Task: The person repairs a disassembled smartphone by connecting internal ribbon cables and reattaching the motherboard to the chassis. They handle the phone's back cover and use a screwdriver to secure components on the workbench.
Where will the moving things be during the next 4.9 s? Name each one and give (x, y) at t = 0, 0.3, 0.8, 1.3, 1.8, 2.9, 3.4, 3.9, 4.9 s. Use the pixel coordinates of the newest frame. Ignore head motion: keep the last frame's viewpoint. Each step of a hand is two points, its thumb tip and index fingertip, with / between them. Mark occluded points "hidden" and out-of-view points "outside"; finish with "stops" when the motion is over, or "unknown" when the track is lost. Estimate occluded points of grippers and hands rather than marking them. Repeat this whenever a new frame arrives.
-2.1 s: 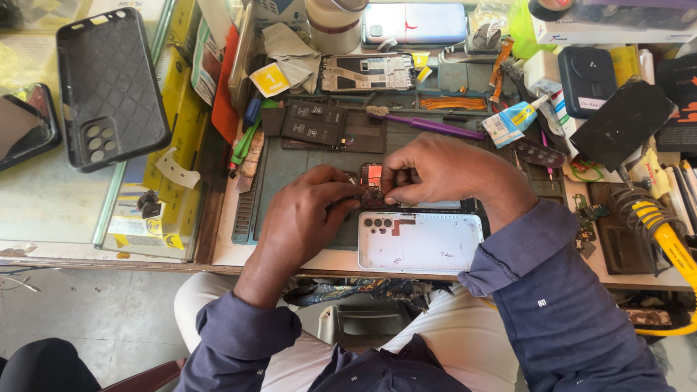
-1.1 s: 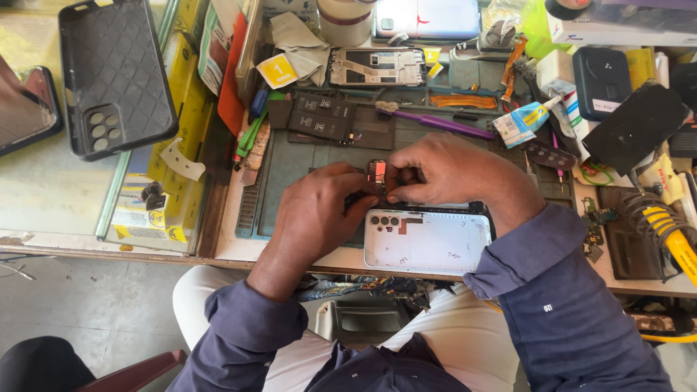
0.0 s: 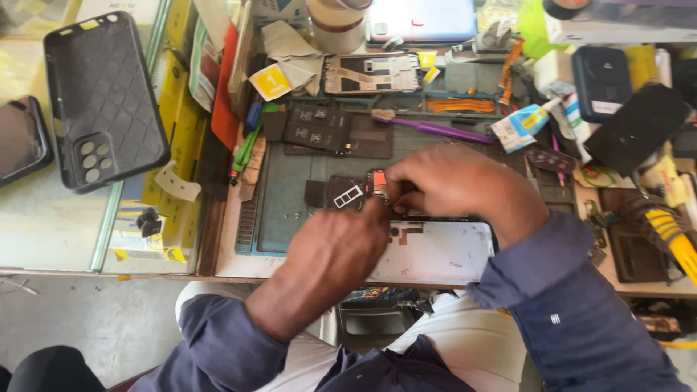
white SIM card tray: (347, 196) (347, 196) (347, 196) (347, 196) (347, 196) hidden (282, 181) hidden hidden
black plastic motherboard cover: (341, 193) (341, 193) (341, 193) (341, 193) (341, 193) (341, 193) (341, 193) (355, 208) (377, 180)
left hand: (374, 228)/(370, 227) (360, 224)/(377, 208) (365, 229)/(377, 206) (375, 235)/(377, 205) (378, 258)/(364, 222) (318, 175)/(308, 178) (279, 178)/(273, 177) (337, 212)/(356, 164) (352, 145)/(366, 132)
right hand: (405, 206)/(396, 195) (407, 198)/(397, 191) (403, 202)/(395, 195) (401, 202)/(394, 194) (397, 216)/(394, 198) (425, 146)/(430, 139) (428, 146)/(429, 138) (426, 147)/(432, 134) (395, 213)/(383, 153)

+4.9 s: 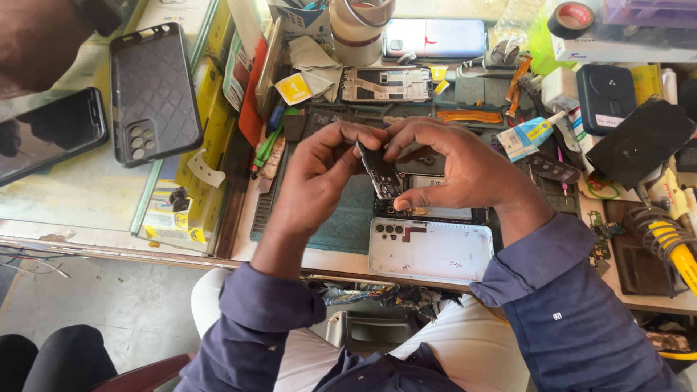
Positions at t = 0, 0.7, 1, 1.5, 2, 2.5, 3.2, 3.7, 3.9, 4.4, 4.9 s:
black plastic motherboard cover: (379, 171) (395, 193) (394, 192) (394, 194) (397, 192) (395, 193) (396, 199) (403, 192) (403, 192) (387, 191) (387, 193)
small black triple camera lens bracket: (426, 160) (426, 160) (426, 160) (426, 160) (426, 160) (426, 160) (426, 160) (426, 160) (417, 153) (390, 195) (386, 203)
left hand: (363, 149)/(375, 138) (367, 194)/(370, 180) (369, 199)/(373, 182) (377, 205)/(379, 189) (383, 206)/(383, 199) (374, 199)/(373, 205) (383, 200)/(374, 212) (374, 204)/(392, 185) (378, 209)/(389, 179) (371, 200)/(370, 180) (368, 208)/(371, 191)
right hand: (399, 210)/(390, 157) (408, 220)/(405, 165) (405, 222)/(405, 166) (406, 210)/(408, 178) (409, 212)/(411, 179) (407, 213)/(413, 184) (423, 186)/(411, 183) (437, 146)/(441, 137) (428, 158)/(433, 148) (405, 201)/(407, 186) (401, 218)/(388, 195)

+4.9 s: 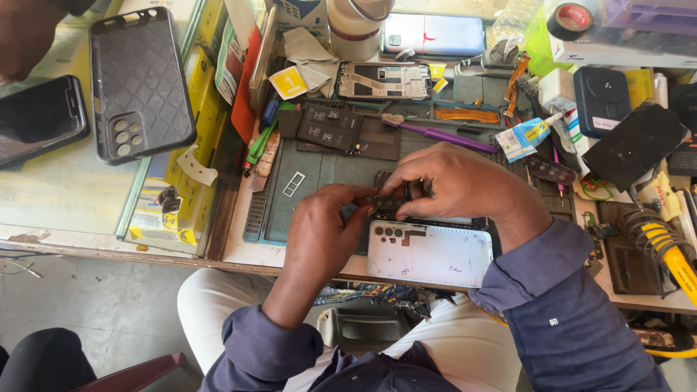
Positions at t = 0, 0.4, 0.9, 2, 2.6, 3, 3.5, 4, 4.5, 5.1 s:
black plastic motherboard cover: (388, 193) (386, 192) (385, 190) (389, 191) (387, 196) (394, 207) stops
silver precision screwdriver: (537, 203) (537, 203) (537, 203) (537, 203) (537, 203) (537, 203) (537, 203) (537, 203) (570, 191) (486, 148)
left hand: (367, 208)/(371, 190) (360, 211)/(365, 196) (371, 212)/(373, 204) (379, 209)/(378, 209) (379, 218)/(381, 217) (395, 244)/(381, 216) (429, 273)/(402, 212) (455, 300)/(409, 215) (436, 308)/(401, 218) (376, 305)/(372, 270)
right hand: (401, 218)/(388, 195) (404, 224)/(392, 203) (404, 224)/(394, 203) (411, 206)/(406, 200) (416, 208)/(399, 195) (422, 201)/(411, 191) (520, 159)/(517, 151) (542, 194)/(546, 184) (558, 201)/(576, 182) (460, 167)/(456, 148)

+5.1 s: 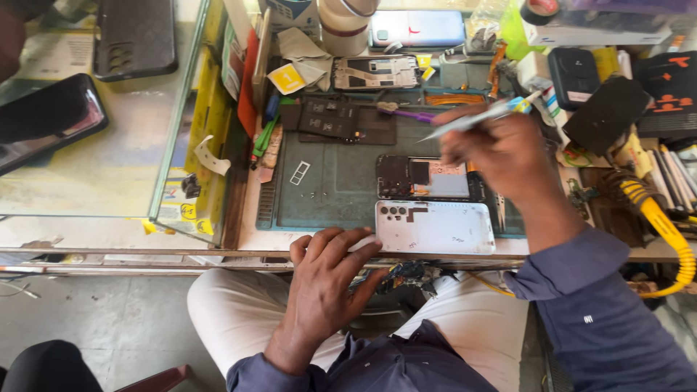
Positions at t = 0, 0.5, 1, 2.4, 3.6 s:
silver precision screwdriver: (468, 121) (349, 148) (340, 154) (382, 137) (378, 144)
left hand: (382, 273)/(375, 240) (302, 213)/(303, 196) (309, 208)/(307, 191) (349, 181)/(346, 177) (348, 187)/(347, 179)
right hand: (448, 137)/(442, 122) (352, 168)/(342, 129) (341, 169)/(341, 145) (387, 149)/(386, 119) (380, 165)/(366, 120)

